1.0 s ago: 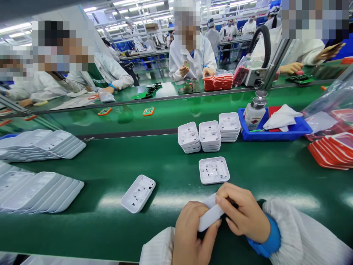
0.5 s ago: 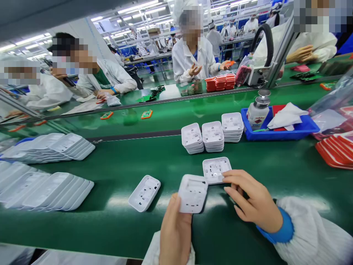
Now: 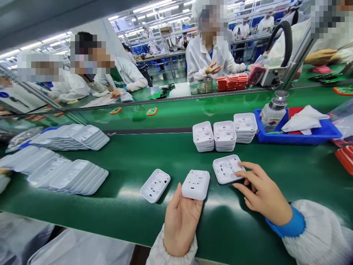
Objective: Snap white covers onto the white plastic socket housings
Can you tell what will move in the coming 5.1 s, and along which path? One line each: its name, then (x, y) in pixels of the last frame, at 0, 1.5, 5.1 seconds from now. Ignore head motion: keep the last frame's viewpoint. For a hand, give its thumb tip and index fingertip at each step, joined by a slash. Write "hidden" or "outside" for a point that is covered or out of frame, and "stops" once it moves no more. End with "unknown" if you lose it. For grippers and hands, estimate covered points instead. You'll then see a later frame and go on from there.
white plastic socket housing: (196, 184) (153, 181) hidden
white plastic socket housing: (228, 169) (226, 193) (97, 181)
left hand: (179, 184)/(190, 173) (217, 202)/(216, 186) (220, 203)/(217, 183)
right hand: (240, 182)/(235, 178) (243, 196)/(237, 193) unknown

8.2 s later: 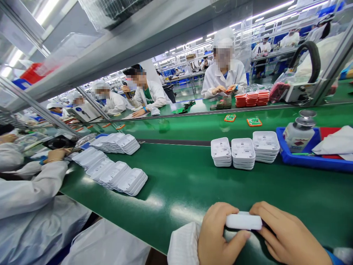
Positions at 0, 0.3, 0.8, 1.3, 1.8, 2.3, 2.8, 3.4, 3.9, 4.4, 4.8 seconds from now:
white plastic socket housing: (244, 222) (243, 217) (241, 215) (239, 210) (231, 205) (197, 189) (175, 179) stops
white plastic socket housing: (221, 148) (221, 148) (221, 148) (221, 148) (221, 148) (221, 148) (221, 148) (225, 163) (242, 180) (248, 185) (242, 186)
left hand: (248, 233)/(242, 217) (241, 224)/(236, 207) (238, 221)/(234, 203) (234, 219)/(238, 201) (221, 199)/(224, 196) (200, 198)/(197, 191) (208, 168)/(208, 159) (213, 157)/(216, 164) (234, 173)/(234, 170) (232, 173)/(238, 169) (251, 194)/(236, 171)
right hand: (262, 220)/(254, 224) (262, 218)/(251, 218) (259, 217)/(250, 215) (263, 220)/(250, 217) (257, 220)/(246, 206) (254, 212)/(245, 200) (239, 192)/(236, 191) (245, 203)/(239, 182) (252, 191)/(251, 188) (254, 192)/(252, 189) (252, 195)/(245, 192)

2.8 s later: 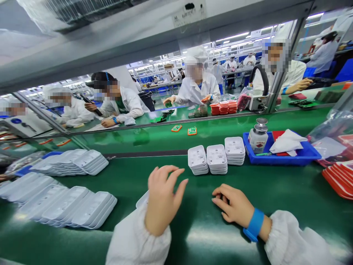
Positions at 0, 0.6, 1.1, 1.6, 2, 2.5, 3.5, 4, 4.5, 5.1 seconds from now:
white plastic socket housing: (197, 156) (200, 172) (217, 187) (222, 191) (217, 193) (219, 194) hidden hidden (139, 197) (139, 197)
white plastic socket housing: (216, 155) (216, 155) (216, 155) (216, 155) (216, 155) (216, 155) (216, 155) (215, 159) (204, 193) (197, 224)
left hand: (184, 180)/(183, 171) (186, 169)/(190, 175) (208, 181)/(209, 178) (208, 181)/(213, 177) (224, 200)/(212, 178) (204, 178)/(213, 179) unknown
right hand: (216, 199)/(213, 199) (221, 209)/(215, 189) (226, 196)/(225, 194) (227, 197)/(225, 195) (226, 201)/(220, 199) (228, 200)/(221, 197) (231, 173)/(227, 158) (225, 168)/(221, 171) (220, 205)/(219, 213) (208, 233)/(203, 225)

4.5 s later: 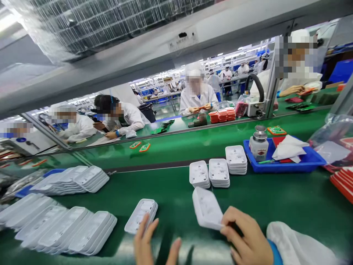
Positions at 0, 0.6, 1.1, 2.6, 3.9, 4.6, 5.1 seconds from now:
white plastic socket housing: (208, 208) (202, 245) (204, 241) (206, 238) (211, 247) (181, 233) (129, 219)
left hand: (172, 235)/(157, 221) (198, 250)/(198, 233) (209, 259)/(206, 234) (208, 255)/(208, 249) outside/(211, 255) (164, 229)/(176, 225) (133, 237)/(133, 232)
right hand: (225, 223)/(226, 231) (215, 256)/(210, 245) (219, 240)/(202, 233) (224, 225)/(208, 215) (219, 224)/(208, 222) (218, 225)/(209, 220) (212, 212)/(206, 205)

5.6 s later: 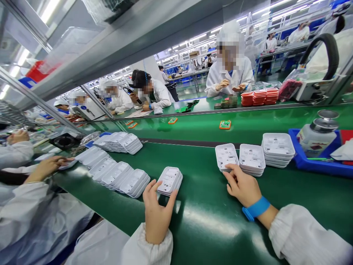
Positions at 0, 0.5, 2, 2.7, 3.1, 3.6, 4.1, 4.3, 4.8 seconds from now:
white plastic socket housing: (169, 179) (161, 186) (154, 189) (154, 189) (154, 189) hidden hidden hidden hidden
white plastic socket housing: (227, 156) (226, 164) (218, 211) (218, 215) (214, 214) (153, 188) stops
white plastic socket housing: hidden hidden (226, 165) (226, 165) (226, 165) (226, 173) (224, 189) (223, 202) (220, 205)
left hand: (173, 191)/(163, 182) (166, 196)/(153, 184) (215, 215)/(214, 209) (207, 206)/(221, 208) (203, 208)/(210, 203) (162, 196)/(156, 192) (179, 200)/(169, 188) (214, 211)/(205, 186) (213, 212)/(209, 198)
right hand: (227, 175)/(224, 168) (230, 181)/(233, 177) (234, 222)/(228, 211) (238, 209)/(239, 221) (230, 189)/(225, 175) (235, 189)/(234, 187) (239, 204)/(242, 208) (239, 203)/(243, 212) (231, 211)/(229, 206)

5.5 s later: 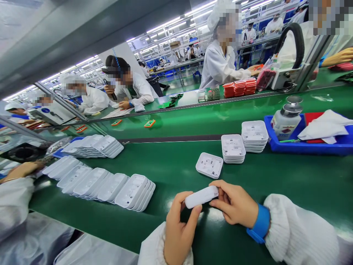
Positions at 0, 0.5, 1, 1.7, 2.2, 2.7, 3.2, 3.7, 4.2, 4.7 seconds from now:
white plastic socket housing: (201, 197) (205, 200) (206, 201) (213, 207) (216, 207) (215, 207) (218, 210) (217, 209) (204, 200) (211, 198)
left hand: (196, 206)/(194, 197) (194, 203)/(199, 203) (204, 211)/(203, 201) (214, 219)/(217, 222) (217, 216)/(220, 219) (214, 214)/(218, 219) (218, 215)/(222, 224) (218, 214)/(221, 220) (193, 196)/(202, 191) (197, 197)/(196, 184)
right hand: (213, 201)/(209, 192) (216, 197)/(213, 196) (216, 194)/(215, 194) (218, 194)/(208, 183) (217, 206)/(208, 190) (218, 202)/(206, 188) (216, 201)/(210, 193) (221, 200)/(210, 190) (217, 206)/(208, 180) (214, 210)/(213, 176)

